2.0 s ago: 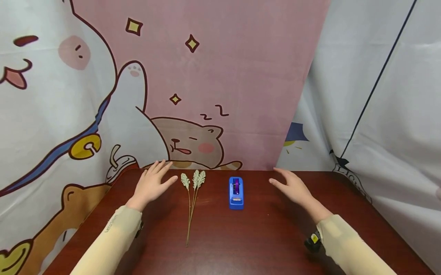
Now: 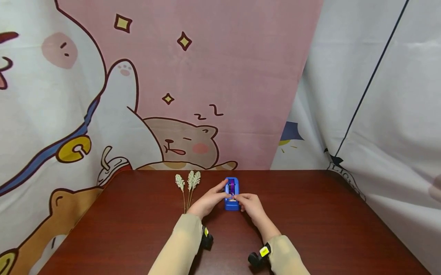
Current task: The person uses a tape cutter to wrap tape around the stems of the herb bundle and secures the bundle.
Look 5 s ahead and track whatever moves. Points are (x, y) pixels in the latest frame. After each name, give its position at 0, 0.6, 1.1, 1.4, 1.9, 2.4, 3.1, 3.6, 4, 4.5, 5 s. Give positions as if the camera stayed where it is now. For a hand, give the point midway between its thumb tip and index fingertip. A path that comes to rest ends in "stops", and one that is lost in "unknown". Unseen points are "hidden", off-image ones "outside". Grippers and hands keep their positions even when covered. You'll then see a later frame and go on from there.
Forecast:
right hand: (239, 198) (239, 198) (236, 199) (236, 199) (236, 197) (236, 197) (235, 197) (236, 198) (236, 199) (236, 205) (237, 210)

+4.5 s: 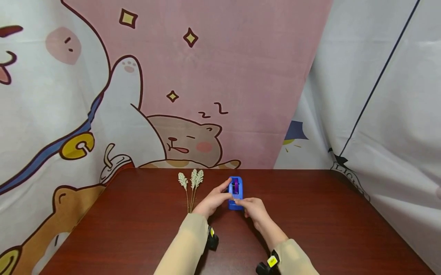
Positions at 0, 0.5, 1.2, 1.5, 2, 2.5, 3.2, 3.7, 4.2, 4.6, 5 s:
strip of clear pinkish tape: (236, 197) (237, 202) (237, 210) (238, 213) (239, 213) (238, 215) (239, 218) stops
left hand: (237, 188) (238, 188) (238, 188) (238, 188) (238, 188) (238, 188) (238, 188) (238, 188) (213, 172) (190, 186) (194, 196)
right hand: (241, 204) (241, 209) (242, 221) (241, 224) (242, 226) (242, 232) (243, 239) stops

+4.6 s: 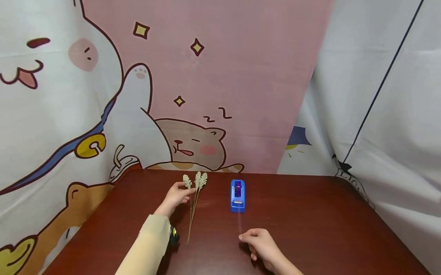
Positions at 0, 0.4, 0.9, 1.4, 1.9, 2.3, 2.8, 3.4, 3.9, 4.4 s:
pale dried herb bundle: (194, 200) (195, 200) (192, 199) (193, 199) (193, 196) (195, 193) (196, 175) (203, 177) (188, 204) (189, 222)
left hand: (194, 187) (197, 197) (198, 201) (198, 204) (199, 202) (201, 195) (202, 179) (205, 183) (184, 210) (185, 225)
right hand: (243, 240) (244, 240) (244, 240) (243, 240) (243, 240) (244, 240) (244, 240) (244, 239) (244, 237) (244, 225)

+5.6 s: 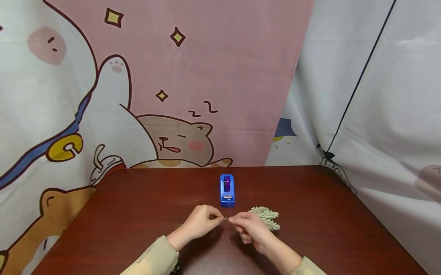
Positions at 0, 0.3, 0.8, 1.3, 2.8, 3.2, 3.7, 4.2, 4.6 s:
pale dried herb bundle: (234, 218) (240, 218) (242, 219) (245, 218) stops

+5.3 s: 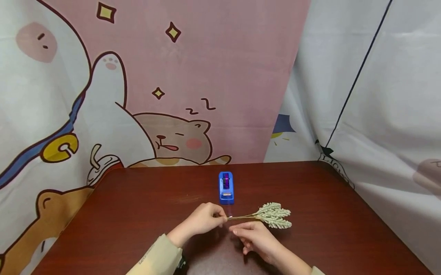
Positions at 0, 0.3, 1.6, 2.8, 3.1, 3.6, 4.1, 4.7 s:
right hand: (237, 230) (242, 212) (241, 223) stops

